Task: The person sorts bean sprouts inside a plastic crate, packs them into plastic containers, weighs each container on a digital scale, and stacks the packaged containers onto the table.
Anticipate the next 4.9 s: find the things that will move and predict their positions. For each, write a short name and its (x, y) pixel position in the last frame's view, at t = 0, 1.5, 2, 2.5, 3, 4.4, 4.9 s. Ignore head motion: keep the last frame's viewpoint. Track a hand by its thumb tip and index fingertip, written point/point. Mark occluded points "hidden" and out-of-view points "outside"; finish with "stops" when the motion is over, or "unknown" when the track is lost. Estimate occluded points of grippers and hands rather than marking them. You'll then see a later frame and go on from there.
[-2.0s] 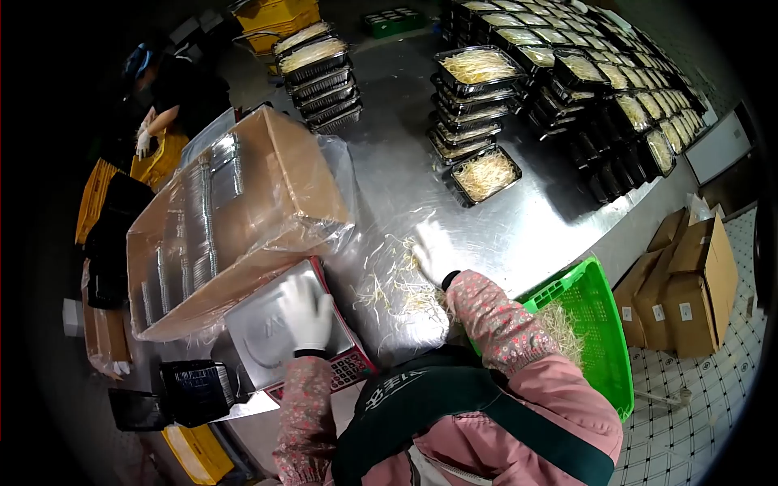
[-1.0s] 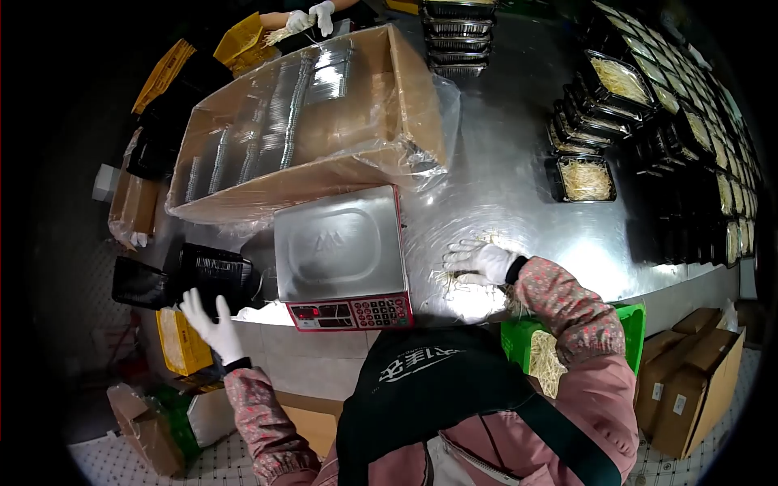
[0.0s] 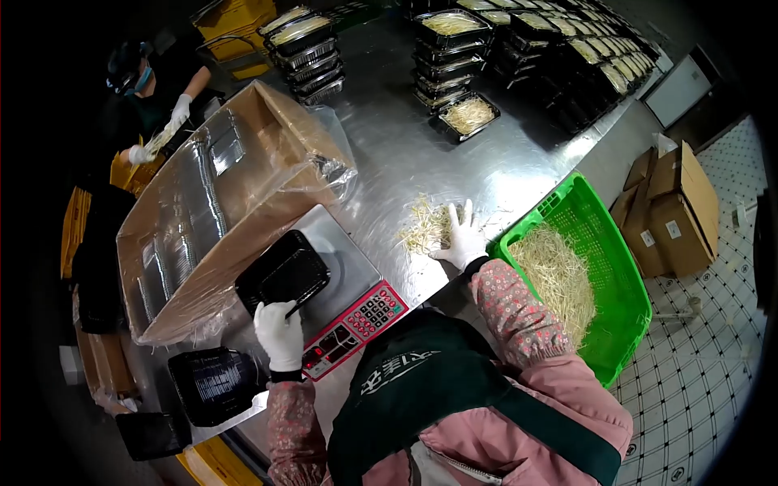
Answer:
small handful of bean sprouts: hidden (462, 215) (479, 206) (474, 207) (477, 203) (294, 294) (294, 294)
left hand: (293, 309)/(292, 306) (441, 255)/(437, 220) (426, 232)/(427, 232) (420, 219)/(419, 200) (247, 305)/(237, 305) (244, 341)/(234, 333) (237, 381)/(231, 372)
right hand: (436, 254)/(453, 203) (469, 232)/(473, 190) (490, 211)/(488, 208) (479, 228)/(474, 176) (473, 200)/(474, 196) (421, 200)/(418, 180) (384, 247)/(365, 229)

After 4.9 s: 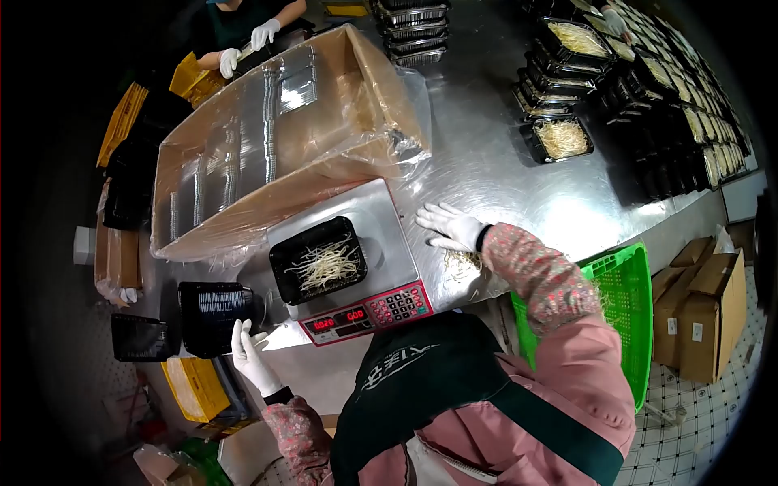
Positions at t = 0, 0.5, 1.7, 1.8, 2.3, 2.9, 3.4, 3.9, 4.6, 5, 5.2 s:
loose bean sprout scraps: (461, 256) (464, 246) (653, 345) (696, 360) hidden hidden hidden hidden hidden hidden hidden
heap of bean sprouts: (581, 332) (581, 332) (581, 332) (581, 332) (581, 332) (587, 345) (593, 340) (582, 339) (565, 335) (583, 336) (576, 338)
left hand: (241, 333)/(238, 320) (237, 319)/(238, 305) (475, 294)/(480, 272) (533, 312)/(541, 293) (580, 305)/(577, 283) (563, 304)/(551, 280) (562, 310)/(558, 291) (551, 285)/(548, 278) (553, 291)/(553, 283) (548, 288)/(548, 280) (546, 288)/(545, 281)
right hand: (433, 245)/(420, 219) (446, 281)/(487, 231) (673, 355)/(671, 357) (707, 366)/(706, 367) (640, 352)/(654, 344) (601, 371)/(605, 365) (598, 340)/(610, 337) (576, 321)/(573, 320) (652, 338)/(658, 336) (593, 297)/(604, 286) (579, 300)/(576, 297)

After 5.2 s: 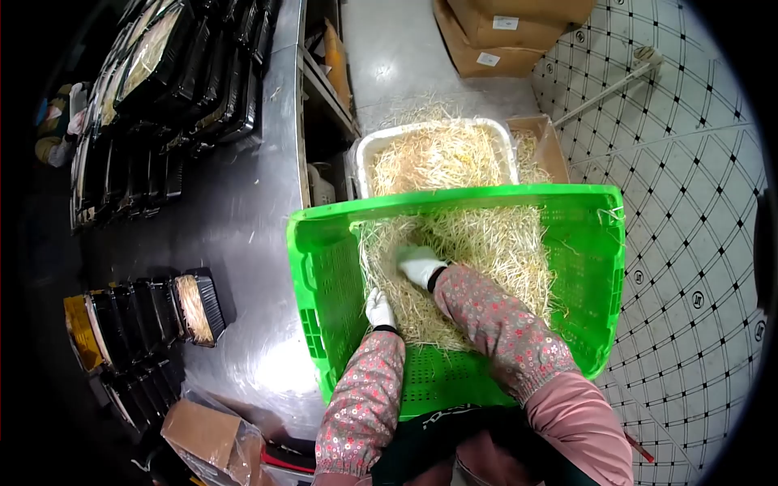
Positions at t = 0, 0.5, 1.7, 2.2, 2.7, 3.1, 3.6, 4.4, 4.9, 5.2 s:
tuft of bean sprouts: (401, 253) (606, 118) hidden hidden hidden hidden hidden hidden hidden hidden
heap of bean sprouts: (456, 273) (458, 276) (460, 278) (475, 279) (476, 275) (471, 275) (498, 287) (471, 273) stops
left hand: (382, 292)/(375, 286) (381, 289)/(378, 283) (447, 291)/(451, 291) (451, 290)/(444, 280) (474, 286)/(465, 270) (431, 286)/(424, 284) (497, 283)/(489, 264) (465, 281)/(457, 272) (455, 288)/(452, 284) (442, 276)/(440, 271)
right hand: (401, 262)/(399, 259) (624, 139)/(628, 115) (458, 298)/(467, 268) (530, 271)/(542, 249) (506, 288)/(522, 252) (536, 266)/(545, 252) (517, 302)/(516, 271) (509, 271)/(535, 242) (524, 275)/(532, 247) (530, 259)/(540, 242)

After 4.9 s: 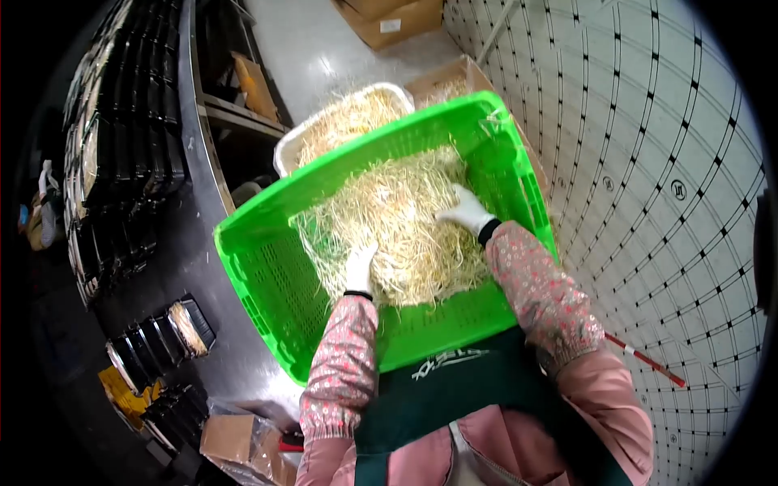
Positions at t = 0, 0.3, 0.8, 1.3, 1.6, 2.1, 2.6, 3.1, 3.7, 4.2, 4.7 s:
left hand: (374, 247)/(372, 244) (360, 240)/(363, 236) (350, 241)/(356, 244) (386, 216)/(382, 209) (373, 242)/(366, 234) (394, 261)/(399, 250) (404, 281)/(391, 229) (395, 260)/(381, 243) (407, 301)/(396, 258) (398, 265)/(382, 207) (400, 253)/(383, 194)
right hand: (435, 215)/(444, 186) (448, 197)/(461, 178) (452, 191)/(470, 177) (396, 226)/(403, 206) (439, 206)/(446, 188) (384, 223)/(378, 189) (437, 275)/(401, 223) (424, 237)/(404, 196) (427, 232)/(406, 177) (452, 188)/(453, 142) (447, 238)/(414, 186)

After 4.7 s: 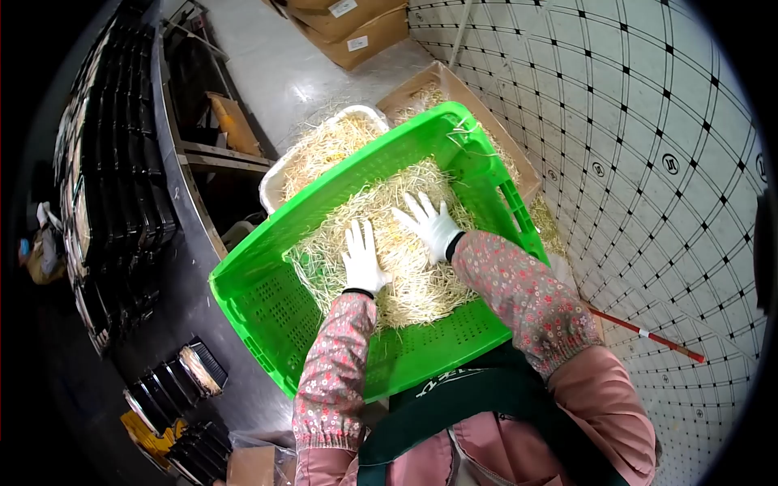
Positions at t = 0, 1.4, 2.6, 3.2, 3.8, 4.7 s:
large bunch of bean sprouts: hidden (367, 326) (398, 303) (390, 251) (357, 265) outside
left hand: (392, 277)/(365, 221) (344, 332)/(345, 327) (388, 291)/(411, 293) (285, 441)/(283, 426) outside outside
right hand: (435, 255)/(394, 208) (430, 228)/(433, 220) (417, 311)/(388, 270) (415, 269)/(401, 223) (386, 275)/(363, 254) outside

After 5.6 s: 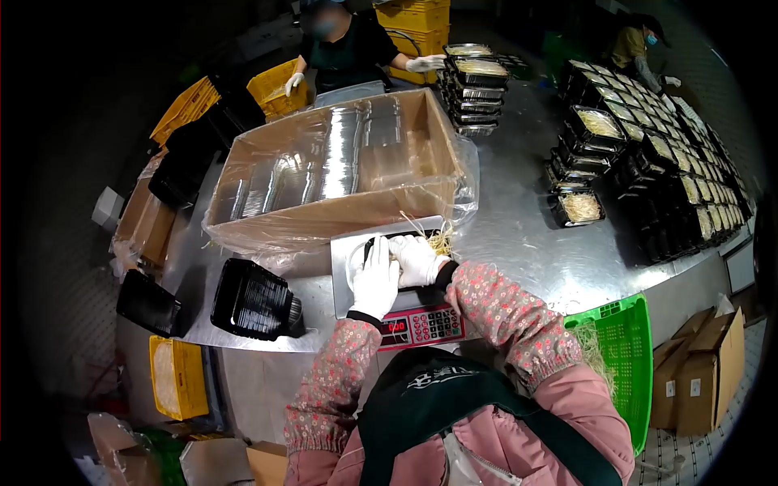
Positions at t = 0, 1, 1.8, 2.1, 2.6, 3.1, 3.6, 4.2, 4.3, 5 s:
black plastic tray: (401, 260) (406, 253) (407, 250) (407, 250) (407, 250) (406, 253) (410, 255) (409, 254) (408, 252) (417, 251)
left hand: (395, 265)/(382, 240) (415, 261)/(402, 233) (363, 253)/(334, 229) (399, 258)/(390, 234) (360, 263)/(346, 240) (400, 256)/(394, 236) (390, 255)/(386, 234) (421, 269)/(407, 240) (419, 266)/(406, 243) (411, 256)/(401, 230)
right hand: (393, 281)/(385, 243) (446, 252)/(444, 239) (437, 213)/(431, 205) (426, 246)/(425, 238) (497, 229)/(495, 224) (406, 260)/(402, 239) (428, 229)/(421, 213) (405, 246)/(408, 232) (400, 243)/(407, 234) (455, 211)/(446, 206)

